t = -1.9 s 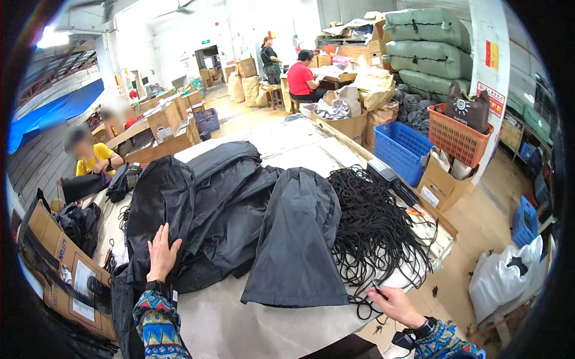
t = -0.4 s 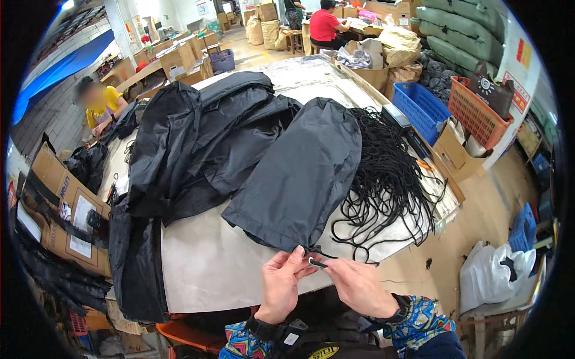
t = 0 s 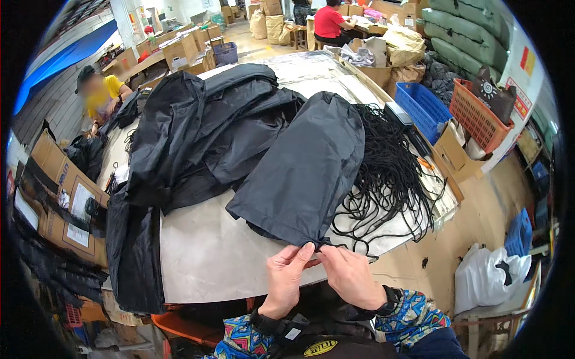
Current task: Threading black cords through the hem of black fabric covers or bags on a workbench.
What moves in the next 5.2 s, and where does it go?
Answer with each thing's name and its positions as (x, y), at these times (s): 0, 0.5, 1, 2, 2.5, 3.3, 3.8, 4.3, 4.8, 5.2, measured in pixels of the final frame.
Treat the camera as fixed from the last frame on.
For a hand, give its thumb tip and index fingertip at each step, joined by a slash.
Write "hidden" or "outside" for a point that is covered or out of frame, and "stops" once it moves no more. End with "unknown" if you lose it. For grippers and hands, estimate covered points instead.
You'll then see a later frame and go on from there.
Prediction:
black fabric bag: (301, 172) (311, 183) (332, 179) (368, 199) (347, 198) (296, 205) (235, 222) (255, 211) (232, 216) (236, 195)
thin metal threading tool: (318, 250) (339, 261) (357, 266) (414, 194) (460, 92) (318, 283) (315, 233) (311, 187) (307, 150) (335, 150)
black cord: (346, 244) (360, 247) (366, 247) (389, 14) (397, 139) (238, 284) (185, 277) (199, 282) (183, 296) (201, 279)
black cord: hidden hidden hidden hidden hidden hidden hidden hidden (305, 180) (309, 154)
left hand: (308, 247)/(313, 246) (305, 250)/(311, 256) (324, 252)/(330, 263) (322, 244)/(322, 253) (272, 175)/(265, 183) (227, 251)/(227, 247) (166, 251)/(164, 247) (185, 255)/(175, 238) (307, 216)/(305, 193) (258, 196)/(260, 193)
right hand: (322, 260)/(322, 251) (345, 269)/(342, 263) (361, 269)/(357, 270) unknown

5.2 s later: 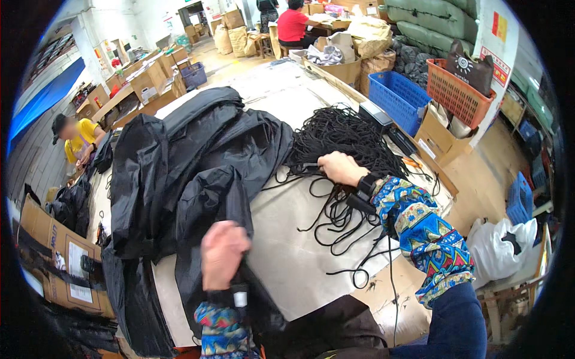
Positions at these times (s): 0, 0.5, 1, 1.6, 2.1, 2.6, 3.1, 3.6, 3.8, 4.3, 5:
black fabric bag: (216, 238) (205, 267) (242, 233) (238, 247) (236, 255) stops
thin metal threading tool: (310, 166) (311, 153) (325, 190) (324, 265) (320, 307) (307, 318) (292, 329) stops
black cord: (202, 322) (215, 302) (211, 313) (206, 326) stops
black cord: (280, 184) (285, 187) (304, 237) (331, 268) (306, 307) (317, 313) (322, 314) (294, 325) stops
left hand: (236, 239)/(236, 234) (238, 280)/(212, 261) (257, 284)/(262, 266) (298, 270)/(293, 265) (308, 309)/(312, 300) (270, 342)/(275, 333) (284, 333)/(285, 326) (285, 333)/(287, 322) (284, 333)/(287, 324) (280, 329)/(283, 323) (282, 329)/(286, 320)
right hand: (327, 171)/(324, 169) (317, 163)/(318, 159) (352, 221)/(350, 214) (350, 270)/(354, 266) (329, 307)/(332, 301) (340, 304)/(323, 293) (309, 331)/(302, 330) stops

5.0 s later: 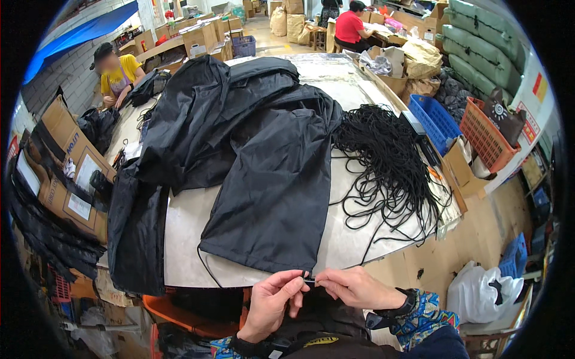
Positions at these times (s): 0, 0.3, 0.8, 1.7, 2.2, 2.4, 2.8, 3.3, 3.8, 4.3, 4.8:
black fabric bag: (274, 196) (274, 196) (274, 196) (274, 196) (283, 181) (282, 185) (279, 188) (276, 191) (262, 190) (272, 192) (269, 164)
thin metal threading tool: (309, 280) (309, 295) (316, 277) (328, 248) (320, 249) (303, 253) (296, 251) (297, 263) (327, 255) (343, 258) (181, 140)
black cord: (308, 282) (347, 272) (373, 268) (374, 255) (375, 260) (371, 260) (365, 261) (368, 258) (317, 255) (346, 259) (235, 239)
left hand: (297, 279)/(301, 272) (299, 274)/(302, 272) (338, 287)/(339, 285) (302, 259)/(310, 265) (292, 252)/(296, 260) (277, 250)/(280, 260) (278, 256)/(285, 258) (285, 255)/(287, 261) (274, 249)/(276, 256) (293, 243)/(303, 254) (299, 232)/(302, 242)
right hand: (325, 285)/(317, 282) (326, 297)/(318, 290) (369, 299)/(364, 299) (329, 258)/(333, 254) (317, 265)/(326, 251) (307, 266)/(309, 256) (303, 263)/(303, 255) (311, 276)/(308, 270) (368, 262)/(366, 259) (363, 262)/(362, 261) (342, 248)/(338, 239)

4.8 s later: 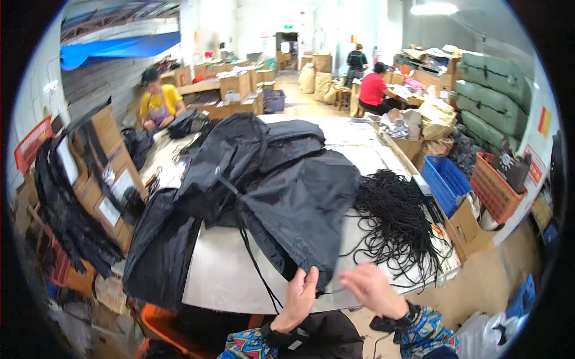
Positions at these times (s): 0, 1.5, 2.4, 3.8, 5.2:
black fabric bag: (296, 214) (321, 232) stops
thin metal threading tool: (228, 184) (332, 275) (322, 298) (331, 287) (320, 295)
black cord: (261, 269) (317, 313) (310, 313) (315, 311) (309, 313)
left hand: (314, 268)/(316, 278) (312, 307)/(313, 306) (311, 286)/(311, 293) (303, 283)/(312, 287) (313, 287)/(314, 293)
right hand: (349, 283)/(346, 276) (333, 283)/(321, 286) (334, 307)/(335, 305) (341, 295)/(340, 286) (325, 299)/(327, 291)

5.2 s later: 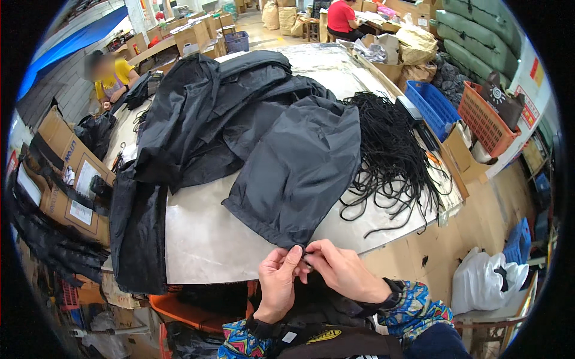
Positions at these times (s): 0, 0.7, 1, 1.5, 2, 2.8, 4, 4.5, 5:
black fabric bag: (296, 172) (309, 183) (324, 178) (319, 185) (306, 238) (206, 184) (262, 193) (224, 223) (129, 225)
thin metal threading tool: (306, 255) (347, 272) (336, 267) (244, 131) (437, 11) (473, 124) hidden (302, 200) (321, 211)
black cord: (305, 262) (355, 268) (354, 248) (352, 199) (342, 126) (280, 179) (280, 179) hidden hidden
left hand: (296, 247)/(299, 253) (318, 254)/(322, 264) (325, 250)/(329, 257) (305, 247)/(306, 249) (222, 253)/(215, 258) (143, 233)/(155, 225) (203, 255)/(208, 249) (153, 257)/(146, 250) (102, 270)/(96, 275)
right hand: (313, 260)/(313, 249) (358, 268)/(356, 264) (342, 271)/(335, 273) (334, 221)/(329, 206) outside (470, 139)/(466, 135) (332, 272)/(323, 258) (315, 200)/(304, 183) (333, 210)/(321, 190)

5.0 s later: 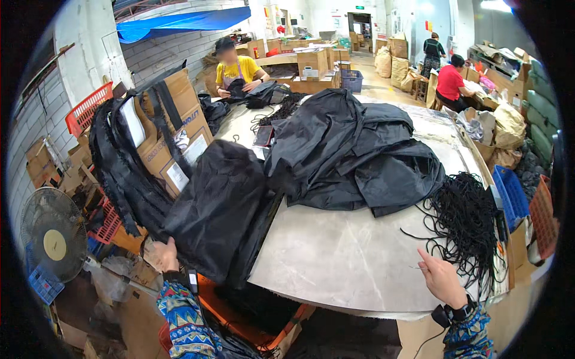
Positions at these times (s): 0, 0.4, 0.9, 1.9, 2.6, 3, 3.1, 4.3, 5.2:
black fabric bag: (216, 211) (218, 208) (235, 208) (254, 222) stops
thin metal threading tool: (416, 267) hidden hidden (460, 300) (474, 300) (467, 235) (466, 228) (403, 312) (389, 309)
black cord: (415, 236) (415, 236) (415, 236) (415, 236) (415, 236) (409, 235) (380, 232) (399, 261) (399, 264)
left hand: (168, 236)/(156, 235) (262, 202)/(254, 186) (248, 190)/(250, 182) unknown
right hand: (424, 269)/(423, 250) (439, 273)/(439, 259) (450, 274)/(440, 278) (446, 301)/(434, 299) (482, 284)/(471, 284) (464, 242)/(462, 236) (468, 237)/(466, 232) (410, 308)/(403, 296) (399, 314)/(379, 327)

